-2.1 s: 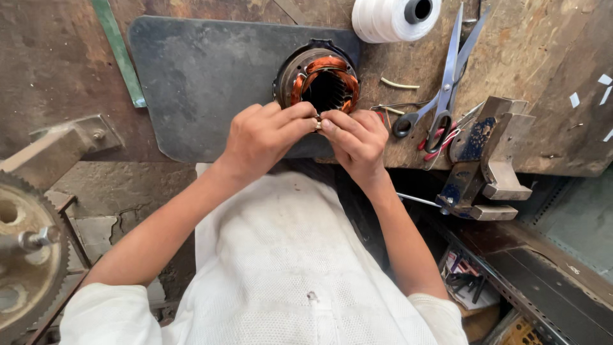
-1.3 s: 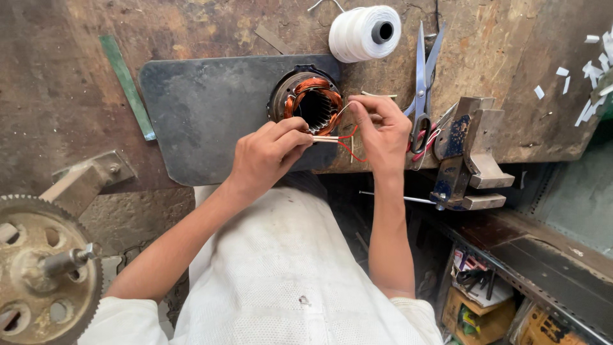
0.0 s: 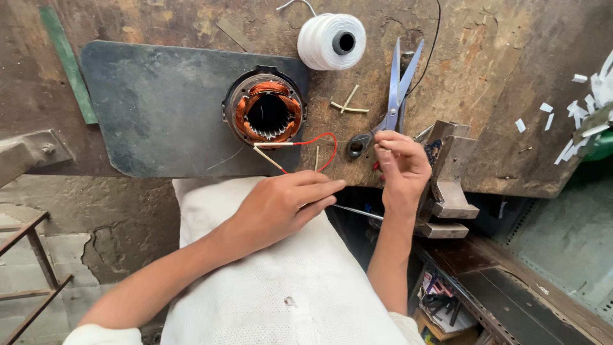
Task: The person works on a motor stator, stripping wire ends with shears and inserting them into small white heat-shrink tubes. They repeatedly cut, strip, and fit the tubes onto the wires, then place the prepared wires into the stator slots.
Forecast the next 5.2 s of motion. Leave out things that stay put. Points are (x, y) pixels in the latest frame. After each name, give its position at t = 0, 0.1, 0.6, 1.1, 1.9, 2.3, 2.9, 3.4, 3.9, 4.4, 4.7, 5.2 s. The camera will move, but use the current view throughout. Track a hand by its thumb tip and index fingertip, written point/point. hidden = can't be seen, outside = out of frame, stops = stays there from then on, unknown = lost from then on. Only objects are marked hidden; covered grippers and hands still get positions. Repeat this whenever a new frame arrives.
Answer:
thin black lead wire: (428, 59) (433, 77) (298, 94) (143, 113) (181, 114) (186, 106) (192, 106) (190, 111) (206, 101) (204, 102) (204, 101) (189, 122)
left hand: (331, 204)/(343, 184) (358, 199)/(371, 175) (268, 218)/(282, 201) (254, 156)/(251, 151) (290, 156)/(290, 146) (292, 160)/(297, 144) (295, 158)/(295, 147) (295, 154)/(294, 146) (296, 157)/(296, 147) (292, 158)/(292, 150) (294, 160)/(294, 150) (278, 167)/(277, 157)
right hand: (378, 152)/(386, 143) (401, 174)/(411, 168) (332, 211)/(355, 175) (305, 143)/(308, 121) (302, 176)/(299, 170) (302, 174)/(303, 171) (305, 175)/(301, 173) (305, 189)/(303, 187) (304, 169)/(313, 156) (374, 171)/(381, 152) (303, 180)/(318, 164) (291, 188)/(293, 180)

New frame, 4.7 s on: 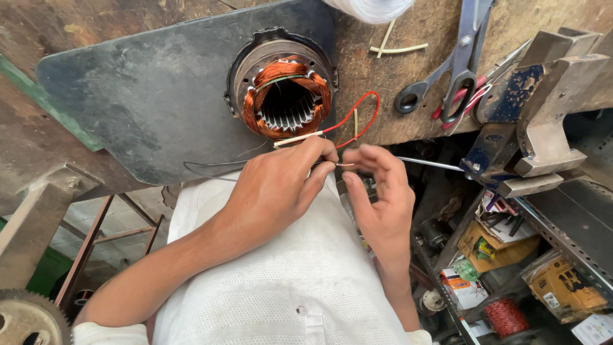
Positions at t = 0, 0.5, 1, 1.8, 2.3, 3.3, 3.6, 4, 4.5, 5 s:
red lead wire with cream sleeves: (376, 98) (376, 98) (376, 98) (368, 101) (333, 150) (335, 150) (335, 150) (335, 152) (334, 152) (339, 157)
thin black lead wire: (186, 165) (183, 178) (183, 175) (177, 169) (175, 169) (178, 170) (176, 173) (175, 173) (172, 172) (178, 179)
left hand: (331, 171)/(328, 156) (313, 178)/(307, 164) (319, 169)/(314, 148) (320, 165)/(314, 152) (318, 163)/(318, 149) (319, 161)/(318, 144) (319, 159)/(315, 144) (318, 158)/(317, 142) (317, 162)/(319, 145) (321, 164)/(318, 149)
right hand: (347, 179)/(363, 152) (333, 179)/(333, 166) (333, 170)/(333, 159) (336, 148)/(341, 138) (331, 141)/(334, 129) (330, 167)/(330, 161) (330, 172)/(335, 163) (327, 164)/(329, 151) (330, 148)/(333, 138) (338, 174)/(343, 167)

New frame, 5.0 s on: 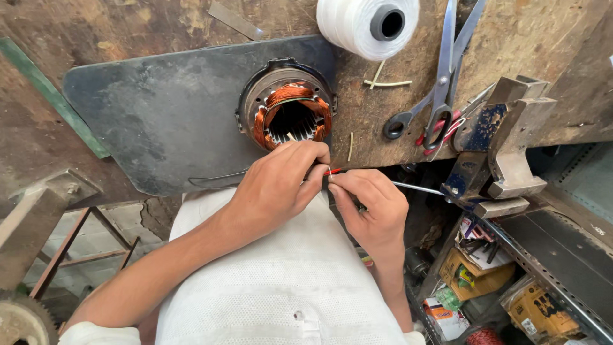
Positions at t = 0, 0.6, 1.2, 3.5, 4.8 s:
thin black lead wire: (190, 180) (188, 180) (185, 194) (211, 173) (171, 173)
left hand: (323, 174)/(321, 160) (322, 173)/(321, 163) (322, 183)/(323, 171) (345, 173)/(348, 155) (322, 151)/(312, 143)
right hand: (336, 185)/(342, 179) (330, 173)/(335, 163) (332, 177)/(334, 170) (298, 148)/(297, 139) (332, 139)/(333, 130)

